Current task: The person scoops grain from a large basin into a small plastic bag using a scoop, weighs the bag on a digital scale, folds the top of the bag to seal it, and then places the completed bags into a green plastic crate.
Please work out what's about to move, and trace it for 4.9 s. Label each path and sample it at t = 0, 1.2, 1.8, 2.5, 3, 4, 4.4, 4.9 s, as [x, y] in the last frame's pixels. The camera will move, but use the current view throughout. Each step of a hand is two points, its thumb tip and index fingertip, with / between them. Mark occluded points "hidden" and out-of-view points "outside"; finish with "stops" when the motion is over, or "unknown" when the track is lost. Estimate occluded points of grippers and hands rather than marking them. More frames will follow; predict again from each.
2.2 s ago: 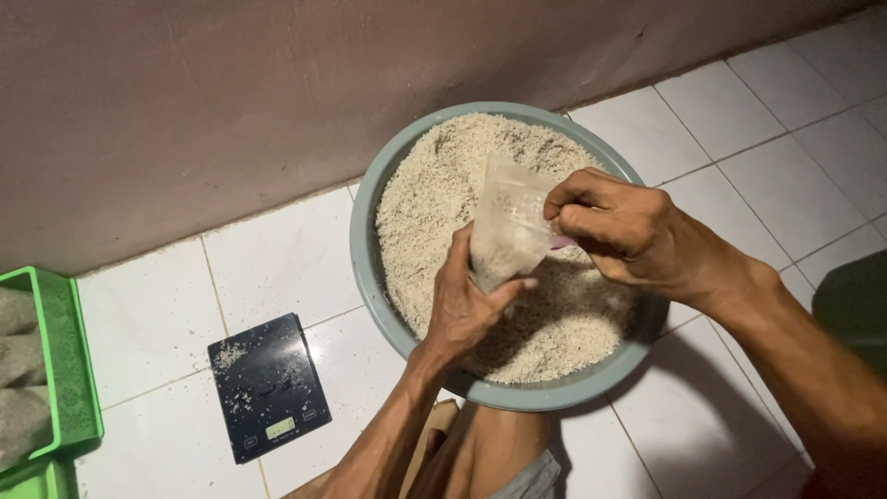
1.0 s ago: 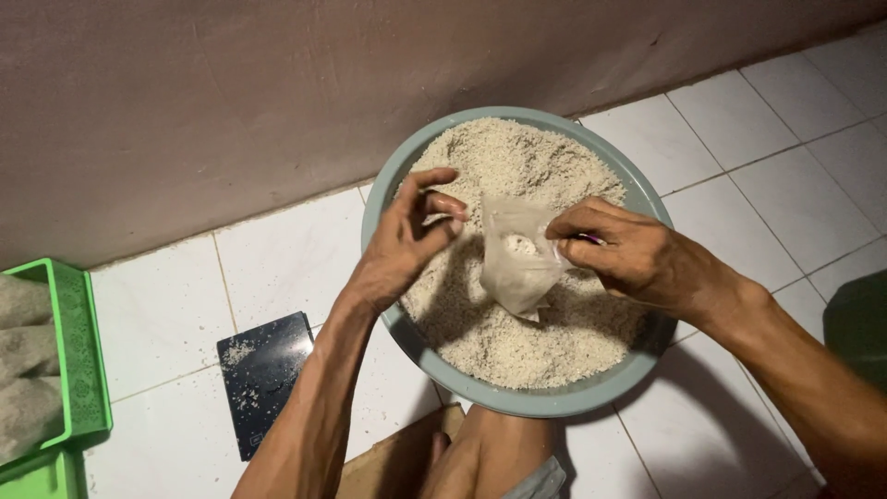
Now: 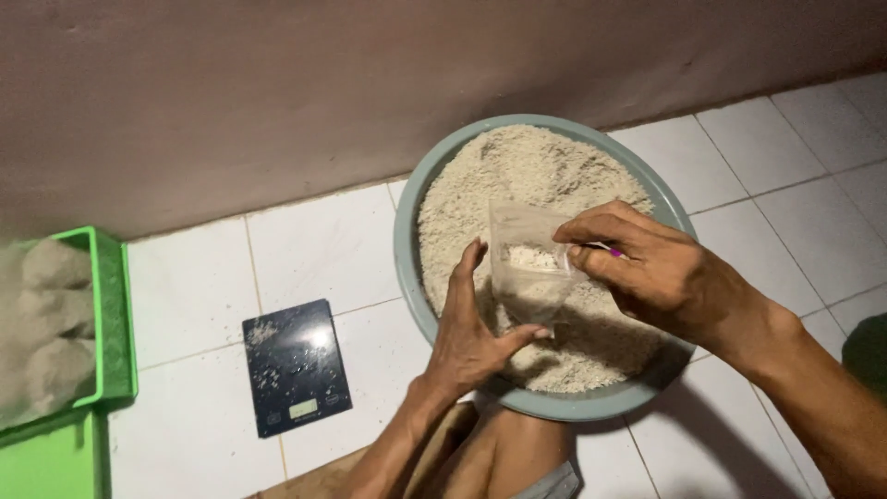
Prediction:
clear plastic zip bag: [529, 266] [253, 339] [261, 335] stops
left hand: [547, 334]/[475, 241] [283, 366]/[249, 334] [290, 354]/[255, 331] [249, 379]/[204, 352] [179, 410]/[162, 410] [199, 403]/[185, 402] [216, 408]/[197, 404] [207, 412]/[195, 407]
right hand: [581, 261]/[572, 254] [292, 300]/[284, 316] [303, 301]/[274, 305] [351, 332]/[334, 311] [365, 350]/[362, 342] [349, 346]/[344, 344] [360, 347]/[351, 343] [357, 371]/[362, 367]

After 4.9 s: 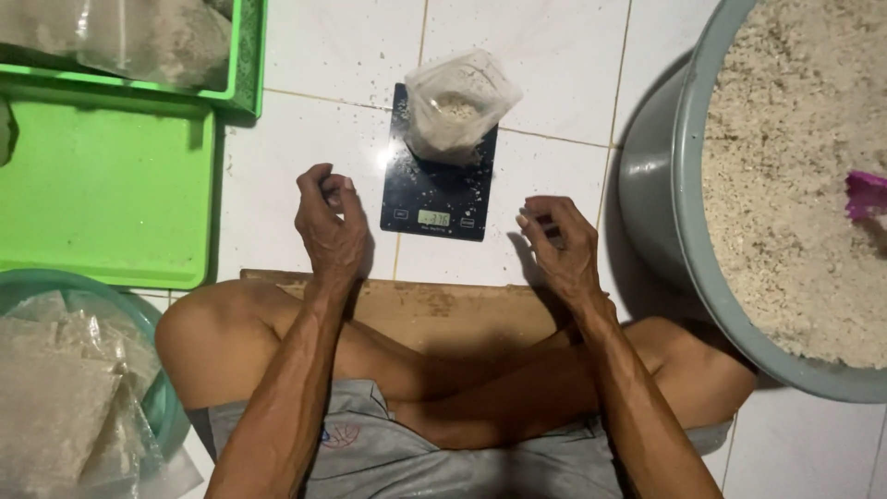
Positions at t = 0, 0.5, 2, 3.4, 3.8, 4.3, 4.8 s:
clear plastic zip bag: [456, 108] [456, 108] [448, 104] [777, 200] [768, 195] [764, 191] [772, 187]
left hand: [343, 182]/[330, 169] [344, 182]/[333, 168] [473, 170]/[410, 107] [702, 209]/[706, 167] [676, 211]/[722, 131] [670, 214]/[700, 141] [677, 223]/[700, 142]
right hand: [522, 214]/[527, 213] [528, 218]/[529, 210] [476, 125]/[493, 108] [838, 287]/[828, 272] [812, 289]/[804, 279] [818, 291]/[806, 282] [821, 292]/[818, 282]

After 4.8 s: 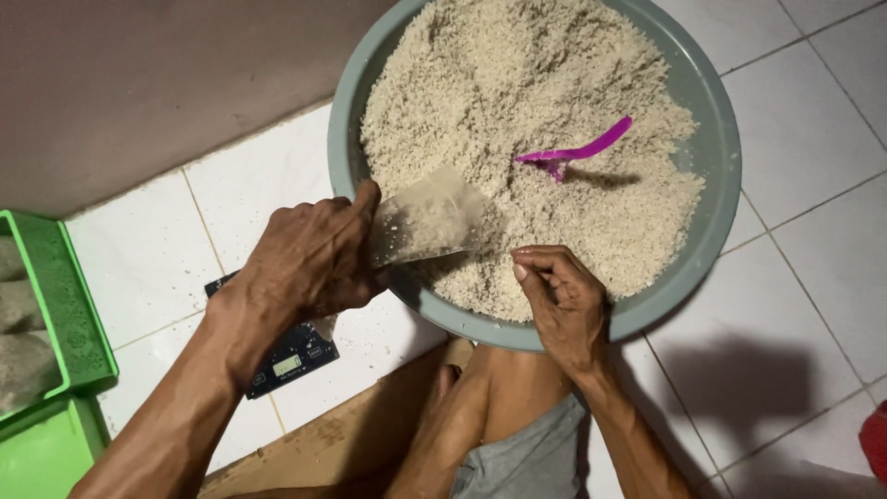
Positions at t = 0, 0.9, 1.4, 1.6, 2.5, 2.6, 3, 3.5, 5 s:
clear plastic zip bag: [423, 225] [339, 279] [276, 305] [264, 310] [200, 307] [208, 304] stops
left hand: [374, 291]/[358, 226] [378, 320]/[300, 300] [331, 332]/[251, 322] [319, 334]/[238, 328] [264, 317]/[218, 309] [270, 318]/[221, 304] [256, 330]/[187, 304] [172, 386]/[139, 388] [83, 354]/[62, 339]
right hand: [520, 270]/[516, 263] [396, 310]/[403, 247] [285, 370]/[274, 263] [247, 360]/[225, 287] [210, 296]/[200, 300] [216, 294]/[207, 298] [210, 314]/[182, 258] [298, 308]/[290, 264] [243, 284]/[248, 235]

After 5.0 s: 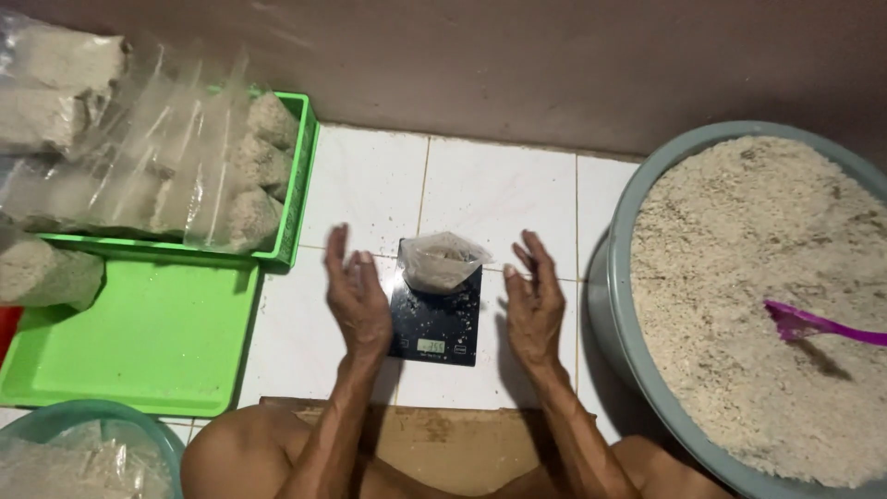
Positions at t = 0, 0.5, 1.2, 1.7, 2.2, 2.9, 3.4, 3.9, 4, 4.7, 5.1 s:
clear plastic zip bag: [441, 262] [441, 262] [440, 265] [440, 261] [440, 259] [464, 303] [526, 412] [512, 450] [499, 459] [502, 469] [479, 447]
left hand: [364, 252]/[338, 228] [408, 277]/[397, 237] [403, 252]/[407, 241] [406, 250]/[407, 233] [408, 249]/[413, 239] [435, 321]/[414, 251] [495, 391]/[508, 386] [502, 417]/[505, 422] [472, 418]/[488, 425] [475, 436]/[479, 431] [438, 427]/[445, 427]
right hand: [510, 270]/[529, 233] [454, 290]/[475, 254] [480, 270]/[476, 251] [478, 267]/[478, 245] [476, 264]/[475, 246] [517, 289]/[506, 294] [551, 391]/[542, 389] [526, 432]/[526, 429] [521, 438]/[517, 434] [513, 435]/[511, 439] [512, 419]/[513, 409]

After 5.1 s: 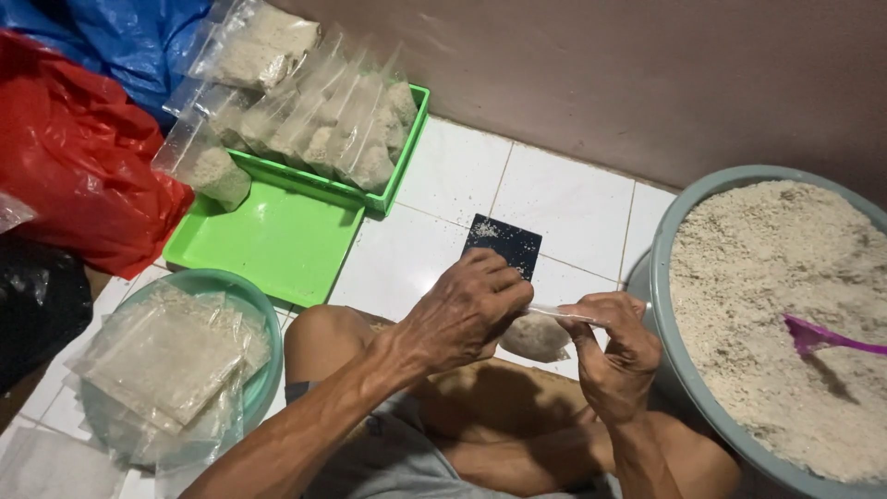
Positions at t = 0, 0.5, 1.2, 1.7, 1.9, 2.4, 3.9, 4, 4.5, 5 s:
clear plastic zip bag: [538, 333] [493, 296] [290, 235] [168, 209] [176, 211] [183, 211] stops
left hand: [510, 311]/[517, 309] [469, 289]/[456, 275] [318, 257]/[293, 245] [208, 222]/[182, 234] [209, 222]/[186, 244] [217, 228]/[194, 236] [103, 304]/[80, 312] [110, 328]/[66, 338] [197, 310]/[129, 317] [147, 311]/[69, 323]
right hand: [566, 319]/[569, 310] [528, 288]/[530, 275] [311, 220]/[309, 166] [440, 299]/[442, 288] [460, 310]/[461, 303] [458, 313]/[460, 307] [504, 360]/[499, 354] [507, 351]/[492, 349] [477, 354]/[476, 352] [465, 350]/[470, 352]

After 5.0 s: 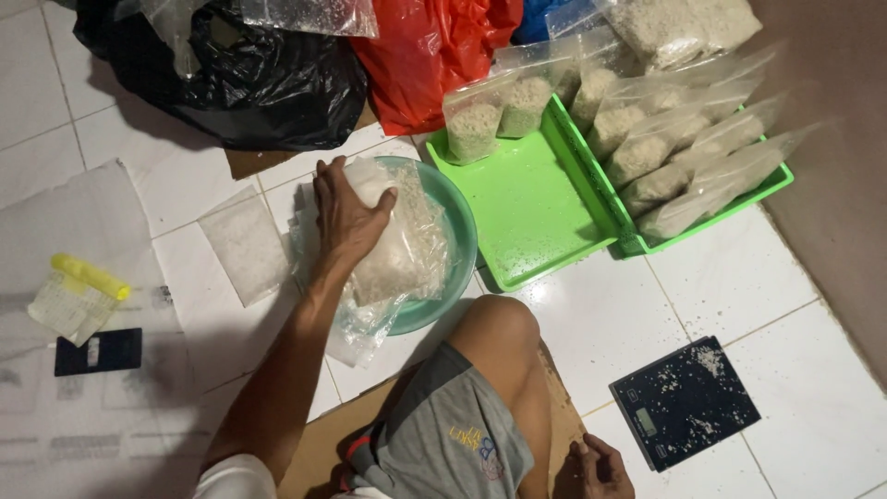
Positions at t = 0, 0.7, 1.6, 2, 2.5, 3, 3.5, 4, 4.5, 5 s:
clear plastic zip bag: [385, 233] [677, 447] outside outside outside outside outside outside outside outside
left hand: [396, 194]/[341, 157] outside/[776, 393] outside outside outside outside outside outside outside outside
right hand: [584, 438]/[583, 439] outside/[703, 417] outside outside outside outside outside outside outside outside

